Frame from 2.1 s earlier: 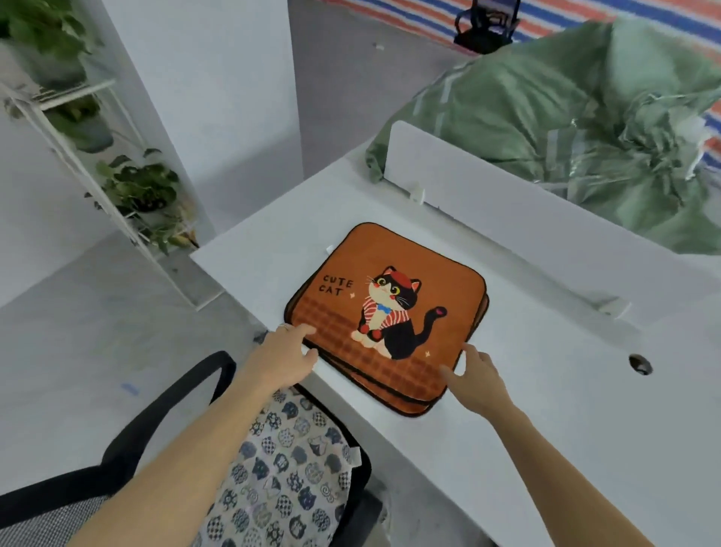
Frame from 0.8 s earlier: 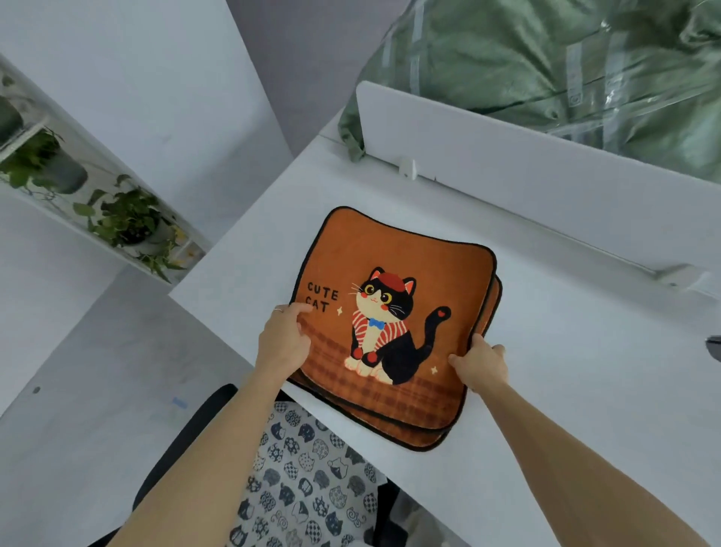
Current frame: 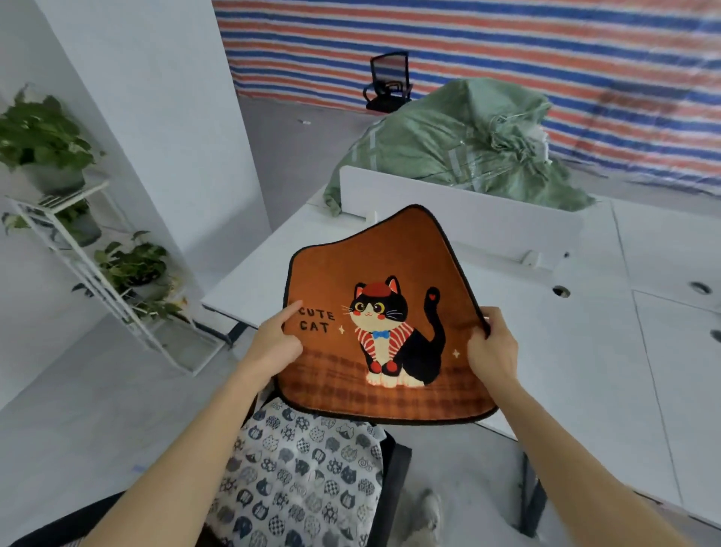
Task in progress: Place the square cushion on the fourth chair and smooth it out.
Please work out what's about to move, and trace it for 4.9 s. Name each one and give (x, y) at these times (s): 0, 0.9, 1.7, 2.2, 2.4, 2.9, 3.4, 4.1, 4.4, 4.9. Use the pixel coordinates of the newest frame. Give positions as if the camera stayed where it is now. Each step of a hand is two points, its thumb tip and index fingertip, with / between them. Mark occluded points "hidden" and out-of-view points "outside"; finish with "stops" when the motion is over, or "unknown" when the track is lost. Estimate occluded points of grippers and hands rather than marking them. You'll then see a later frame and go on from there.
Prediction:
orange square cat-print cushion: (383, 327) (559, 528) hidden hidden hidden hidden hidden hidden hidden hidden
left hand: (296, 353)/(305, 301) (450, 379)/(439, 365) outside unknown
right hand: (484, 331)/(471, 315) outside unknown

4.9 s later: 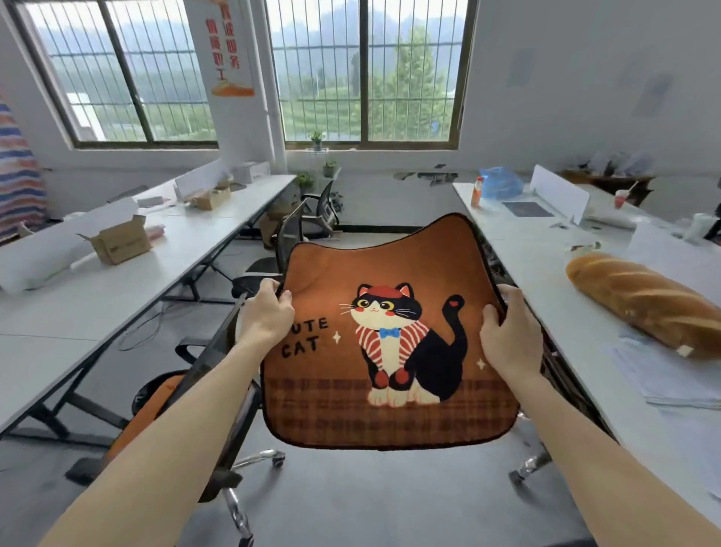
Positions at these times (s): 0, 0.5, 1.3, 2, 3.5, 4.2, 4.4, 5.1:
orange square cat-print cushion: (390, 336) (369, 266) (334, 212) (272, 182) (272, 264) stops
left hand: (286, 289)/(280, 289) (310, 264)/(308, 264) (307, 207)/(308, 208) (247, 182)/(248, 183) (266, 283)/(263, 288) (265, 284)/(261, 288) (265, 284)/(259, 287) (272, 277)/(260, 279)
right hand: (491, 305)/(496, 288) (421, 237)/(422, 230) (364, 204)/(366, 203) (289, 177)/(287, 176) (283, 253)/(281, 255) (280, 254)/(279, 255) (280, 255)/(279, 254) (278, 267)/(272, 264)

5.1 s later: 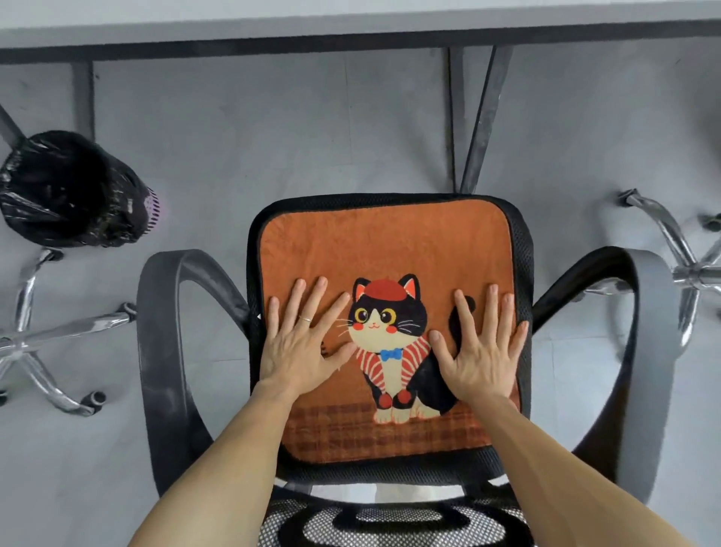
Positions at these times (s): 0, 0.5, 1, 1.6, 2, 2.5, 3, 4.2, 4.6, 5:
left hand: (352, 344)/(340, 293) (370, 264)/(364, 215) (347, 272)/(318, 225) (356, 367)/(282, 377) (365, 359)/(286, 374) (285, 380)/(259, 382) (264, 363)/(265, 364) (265, 354)/(267, 356) stops
right hand: (437, 331)/(464, 293) (389, 247)/(390, 210) (446, 246)/(479, 210) (425, 361)/(502, 380) (415, 349)/(512, 376) (497, 355)/(530, 368) (510, 368)/(522, 363) (517, 359)/(523, 360) stops

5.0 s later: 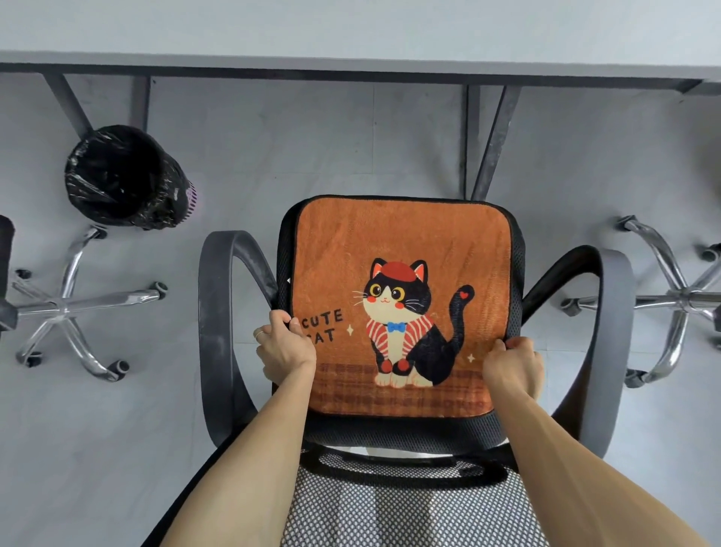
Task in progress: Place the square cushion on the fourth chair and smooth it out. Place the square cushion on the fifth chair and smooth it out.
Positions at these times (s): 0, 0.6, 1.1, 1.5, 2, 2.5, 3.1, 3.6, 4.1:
left hand: (291, 318)/(291, 324) (365, 427)/(370, 396) outside unknown
right hand: (506, 343)/(511, 345) (460, 422)/(453, 401) unknown

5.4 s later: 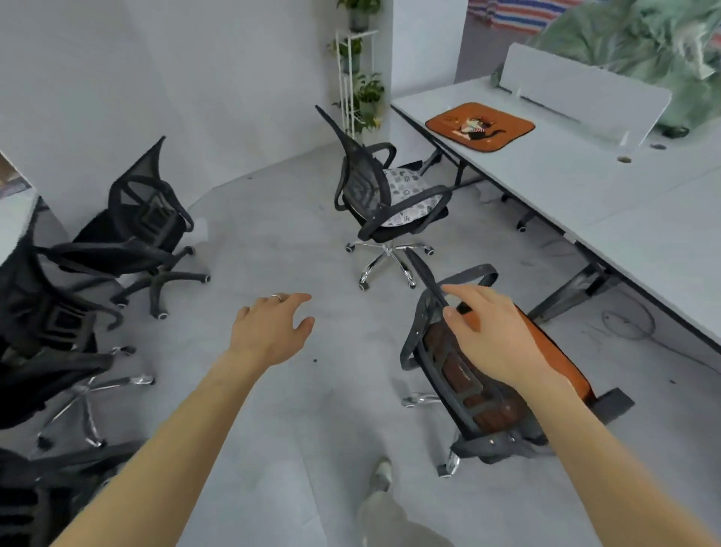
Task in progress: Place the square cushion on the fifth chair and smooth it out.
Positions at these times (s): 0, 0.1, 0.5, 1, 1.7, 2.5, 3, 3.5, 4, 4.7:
orange square cat-print cushion: (480, 126) (480, 126) (480, 126) (480, 126) (480, 126) (470, 133) (458, 137) (455, 115) (477, 94) (415, 275)
left hand: (310, 314)/(307, 291) (299, 282)/(299, 263) (287, 179)/(288, 169) (336, 96)/(343, 90) (441, 94)/(441, 95) (439, 121)/(433, 120) (431, 119)/(432, 117) (420, 100)/(421, 97) (455, 66)/(461, 64) (495, 199)/(514, 196)
right hand: (450, 310)/(444, 288) (430, 266)/(425, 252) (377, 171)/(376, 165) (391, 109)/(395, 104) (485, 98)/(490, 100) (489, 144)/(503, 145) (486, 145)/(500, 142) (472, 129)/(474, 130) (483, 89)/(461, 100) (307, 307)/(307, 306)

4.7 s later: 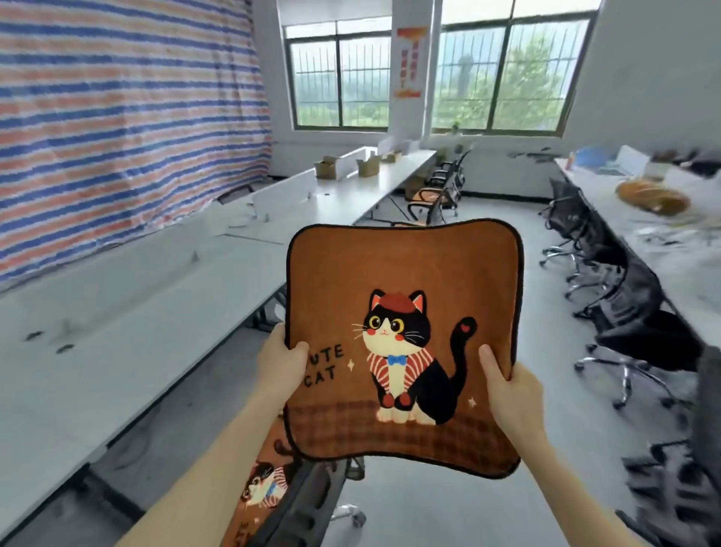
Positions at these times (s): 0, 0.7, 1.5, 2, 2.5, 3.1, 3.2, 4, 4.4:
orange square cat-print cushion: (402, 344) (502, 244) (525, 194) (516, 173) (520, 163) (517, 153) (516, 153) (518, 145) (516, 141)
left hand: (300, 341)/(305, 323) (437, 237)/(439, 228) (482, 187)/(480, 184) (482, 169)/(480, 167) (493, 158)/(491, 156) (493, 152)/(492, 151) (493, 151)/(492, 150) (498, 142)/(498, 141) (497, 141)/(496, 140)
right hand: (486, 346)/(480, 372) (564, 242)/(564, 260) (570, 182)/(568, 187) (552, 166)/(553, 170) (551, 159)/(551, 162) (542, 148)/(540, 150) (540, 147)/(538, 150) (538, 141)/(537, 144) (535, 136)/(533, 140)

